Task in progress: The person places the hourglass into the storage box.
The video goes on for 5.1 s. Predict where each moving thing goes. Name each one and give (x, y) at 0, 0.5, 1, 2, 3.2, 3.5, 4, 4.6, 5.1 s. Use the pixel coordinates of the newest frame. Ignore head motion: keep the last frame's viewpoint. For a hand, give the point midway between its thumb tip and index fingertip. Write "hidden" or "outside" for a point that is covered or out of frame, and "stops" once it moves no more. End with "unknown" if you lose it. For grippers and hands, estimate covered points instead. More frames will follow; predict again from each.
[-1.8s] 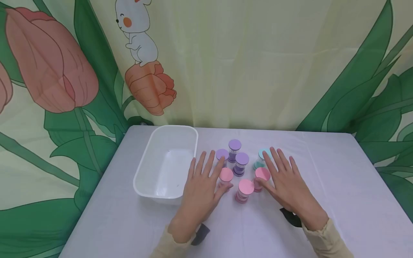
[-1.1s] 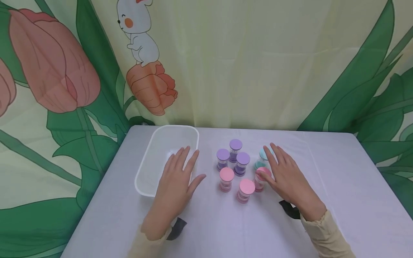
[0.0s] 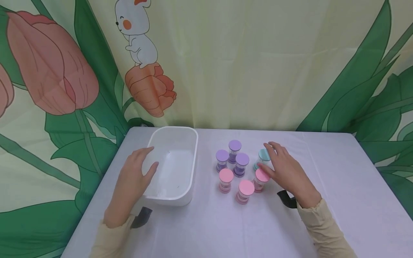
teal hourglass: (262, 159) (262, 159) (262, 159) (264, 156) (254, 136) (248, 135) (230, 132) (213, 131) (201, 132)
left hand: (155, 157) (148, 155) stops
right hand: (265, 156) (263, 154) (264, 154) (267, 150) (257, 131) (250, 130) (231, 128) (214, 127) (201, 128)

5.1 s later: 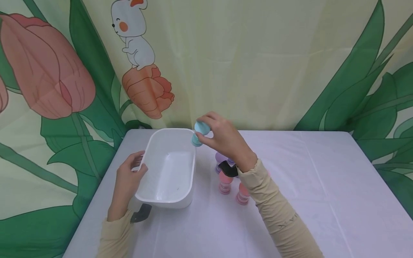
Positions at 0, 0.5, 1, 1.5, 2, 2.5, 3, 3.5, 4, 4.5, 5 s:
teal hourglass: (200, 133) (185, 135) (173, 137) (171, 140) (169, 142) (169, 145) (170, 151) stops
right hand: (200, 129) (184, 131) (169, 132) (167, 135) (162, 137) (163, 143) (163, 148) (164, 148) (165, 144) (173, 142) (187, 142)

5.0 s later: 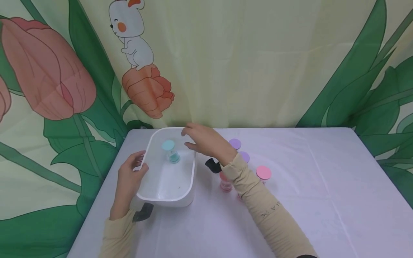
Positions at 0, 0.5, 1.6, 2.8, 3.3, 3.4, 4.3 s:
right hand: (186, 141) (198, 141) (230, 147) (256, 161) (262, 167) (262, 168) (261, 177)

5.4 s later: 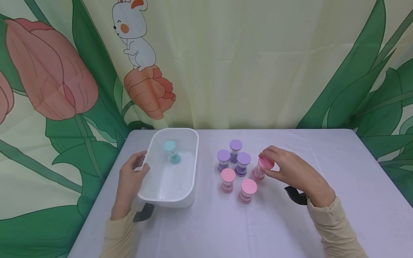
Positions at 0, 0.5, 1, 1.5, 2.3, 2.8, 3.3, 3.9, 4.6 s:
pink hourglass: (263, 168) (262, 160) (261, 155) (258, 150) (243, 144) (233, 142) (224, 139) (213, 137) (204, 133)
right hand: (264, 167) (265, 159) (264, 154) (261, 149) (246, 142) (235, 141) (224, 139) (212, 136) (203, 132)

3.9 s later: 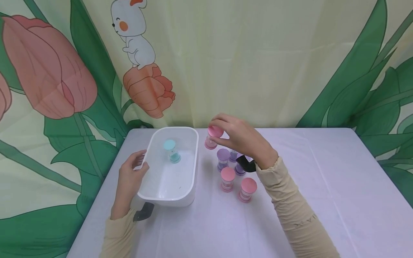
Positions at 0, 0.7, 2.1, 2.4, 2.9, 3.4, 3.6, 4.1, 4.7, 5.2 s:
pink hourglass: (214, 137) (204, 132) (191, 134) (188, 137) (186, 140) (184, 144) (183, 147) stops
right hand: (212, 136) (203, 131) (187, 132) (185, 134) (182, 139) (179, 143) (179, 145) stops

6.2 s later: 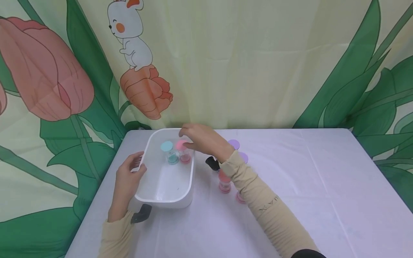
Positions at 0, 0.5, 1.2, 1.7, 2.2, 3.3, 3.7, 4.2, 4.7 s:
right hand: (184, 143) (194, 142) (208, 143) (217, 146) (227, 151) (240, 160) stops

